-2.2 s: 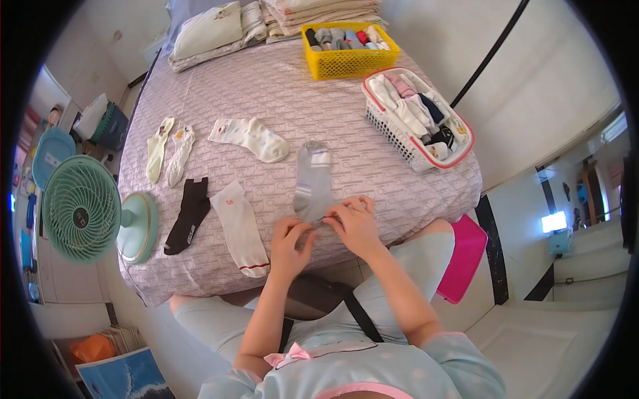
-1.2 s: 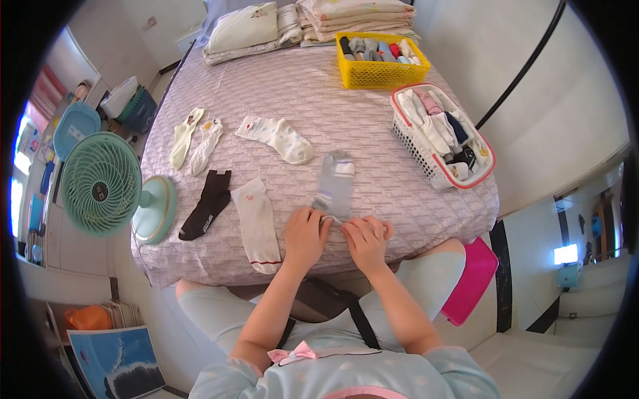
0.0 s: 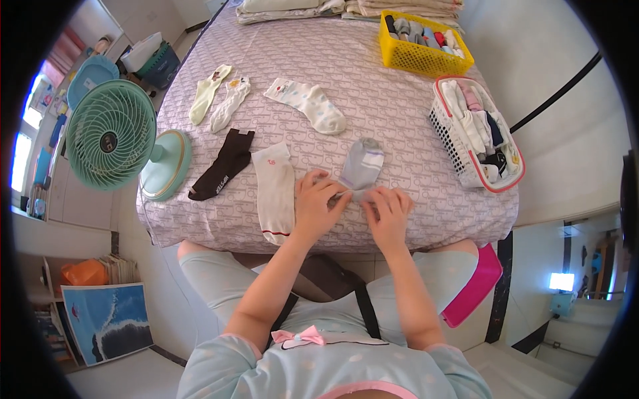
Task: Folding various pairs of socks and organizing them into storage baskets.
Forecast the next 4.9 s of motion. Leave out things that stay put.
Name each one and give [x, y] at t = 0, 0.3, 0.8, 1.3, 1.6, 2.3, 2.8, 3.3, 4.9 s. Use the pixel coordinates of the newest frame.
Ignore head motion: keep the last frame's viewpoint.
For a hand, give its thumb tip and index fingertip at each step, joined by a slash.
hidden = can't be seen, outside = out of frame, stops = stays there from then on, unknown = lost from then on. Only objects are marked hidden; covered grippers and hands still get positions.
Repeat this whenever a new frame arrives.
grey socks with white stripes: [361, 170] [361, 168] [354, 170] [353, 172] [352, 169] [357, 172] [348, 166] [493, 164] hidden
white socks with red stripe: [275, 193] [275, 193] [275, 193] [275, 193] [275, 193] [275, 193] [275, 193] [275, 193] [289, 160]
left hand: [350, 198]/[345, 192] [349, 198]/[347, 187] [349, 193]/[340, 182] [347, 187]/[337, 177] [350, 186]/[342, 175] [357, 187]/[357, 173] [350, 179]/[353, 161] [482, 172]/[499, 156] [296, 175]/[281, 151]
right hand: [369, 198]/[371, 192] [365, 195]/[366, 187] [364, 196]/[360, 187] [361, 194]/[361, 186] [363, 179]/[361, 173] [365, 180]/[362, 169] [355, 174]/[353, 160] [495, 179]/[507, 163] [298, 141]/[301, 125]

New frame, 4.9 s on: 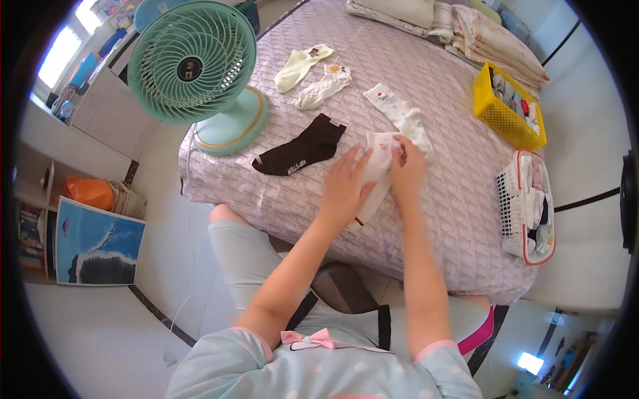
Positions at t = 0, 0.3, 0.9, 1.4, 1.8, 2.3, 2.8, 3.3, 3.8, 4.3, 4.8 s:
white socks with red stripe: [377, 172] [372, 183] [374, 183] [375, 181] [376, 178] [372, 180] [368, 184] [368, 185] [373, 192] [371, 194] [376, 187]
left hand: [372, 185]/[368, 158] [346, 236]/[353, 217] [349, 226]/[353, 217] [352, 221]/[355, 211] [354, 210]/[354, 201] [351, 210]/[351, 203] [353, 216]/[354, 207] [354, 207]/[356, 199] [358, 210]/[360, 199] [363, 209]/[363, 198] [368, 194]/[368, 183]
right hand: [381, 153]/[389, 139] [363, 228]/[367, 213] [364, 223]/[369, 219] [366, 219]/[370, 213] [372, 216]/[377, 209] [369, 212]/[371, 205] [367, 218]/[371, 210] [370, 212]/[375, 204] [374, 213]/[376, 206] [379, 207]/[380, 198] [380, 194]/[385, 182]

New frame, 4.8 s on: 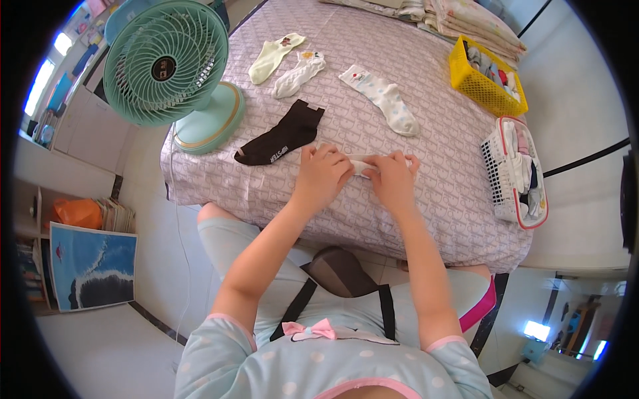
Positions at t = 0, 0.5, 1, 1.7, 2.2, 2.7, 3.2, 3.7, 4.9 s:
white socks with red stripe: [360, 166] [355, 160] [533, 210] [535, 208] hidden hidden hidden hidden hidden
white socks with blue dots: [382, 98] [382, 98] [382, 98] [382, 98] [381, 98] [383, 155] [383, 154] [380, 159] [381, 163]
left hand: [354, 174]/[352, 163] [346, 169]/[345, 160] [526, 199]/[535, 195] [520, 203]/[531, 196] [380, 152]/[380, 124] [357, 203]/[365, 187] [366, 192]/[362, 182] [364, 196]/[361, 190] [364, 197]/[364, 188]
right hand: [366, 173]/[370, 161] [361, 170]/[364, 162] [528, 215]/[534, 216] [533, 206]/[541, 201] [399, 144]/[400, 131] [378, 202]/[379, 191] [377, 195]/[382, 188] [374, 200]/[379, 195] [378, 196]/[381, 191]

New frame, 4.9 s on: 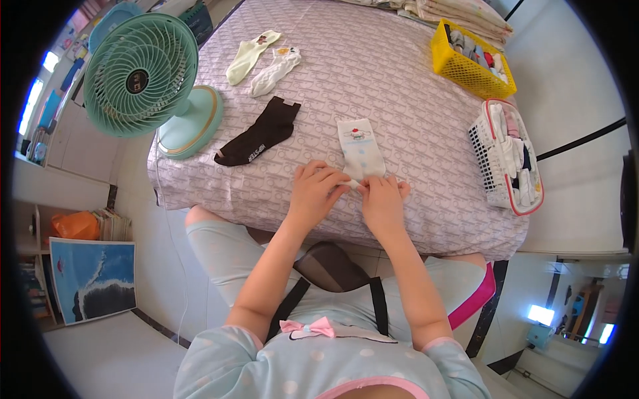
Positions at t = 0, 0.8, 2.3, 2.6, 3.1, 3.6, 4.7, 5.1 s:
white socks with blue dots: [360, 155] [355, 162] [355, 166] [352, 168] [351, 160] [348, 170] [517, 190] [530, 188]
left hand: [347, 190]/[345, 181] [350, 191]/[344, 180] [346, 184]/[352, 170] [346, 184]/[347, 171] [344, 165]/[344, 153] [344, 178]/[350, 164] [505, 180]/[510, 180] [421, 162]/[435, 142]
right hand: [361, 188]/[364, 183] [362, 193]/[364, 185] [366, 182]/[365, 172] [363, 182]/[361, 170] [358, 168]/[360, 159] [352, 175]/[353, 164] [513, 197]/[515, 198] [516, 210]/[519, 206]

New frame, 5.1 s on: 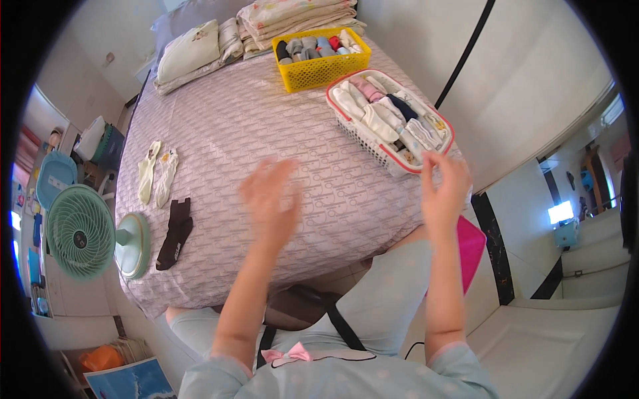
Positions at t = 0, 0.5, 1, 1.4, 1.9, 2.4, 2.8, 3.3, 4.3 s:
black socks with white lettering: [176, 233] [191, 222] [256, 209] [262, 211] stops
left hand: [292, 190]/[287, 168] [206, 240]/[199, 231] [251, 253]/[247, 233] [271, 262]/[270, 250] [267, 258]/[264, 254] [275, 254]/[271, 247] [271, 244]/[265, 239] [275, 240]/[268, 238] [269, 236]/[265, 232]
right hand: [418, 167]/[418, 162] [213, 246]/[205, 225] [267, 204]/[267, 184] [268, 246]/[261, 229] [279, 255]/[279, 249] [283, 245]/[283, 240] [282, 242]/[285, 238] [286, 244]/[286, 238] [284, 234]/[285, 228]

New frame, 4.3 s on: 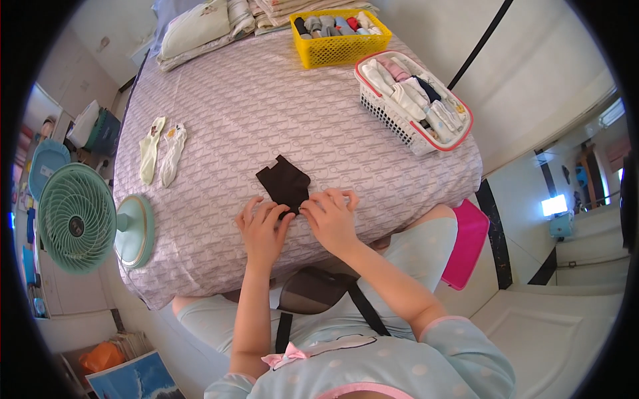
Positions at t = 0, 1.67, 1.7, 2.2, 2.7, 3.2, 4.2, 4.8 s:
black socks with white lettering: [286, 186] [279, 191] [279, 191] [282, 198] [286, 197] [286, 198] [301, 205] [294, 199]
left hand: [290, 213]/[285, 209] [293, 211]/[288, 200] [291, 211]/[286, 200] [293, 219]/[287, 204] [290, 224]/[272, 204] [286, 217]/[283, 212] [304, 216]/[299, 207] [294, 208]/[286, 202]
right hand: [306, 211]/[307, 205] [302, 199]/[299, 195] [302, 200]/[299, 195] [302, 208]/[298, 199] [304, 205]/[305, 195] [305, 206]/[305, 196] [318, 211]/[315, 203] [306, 205]/[302, 195]

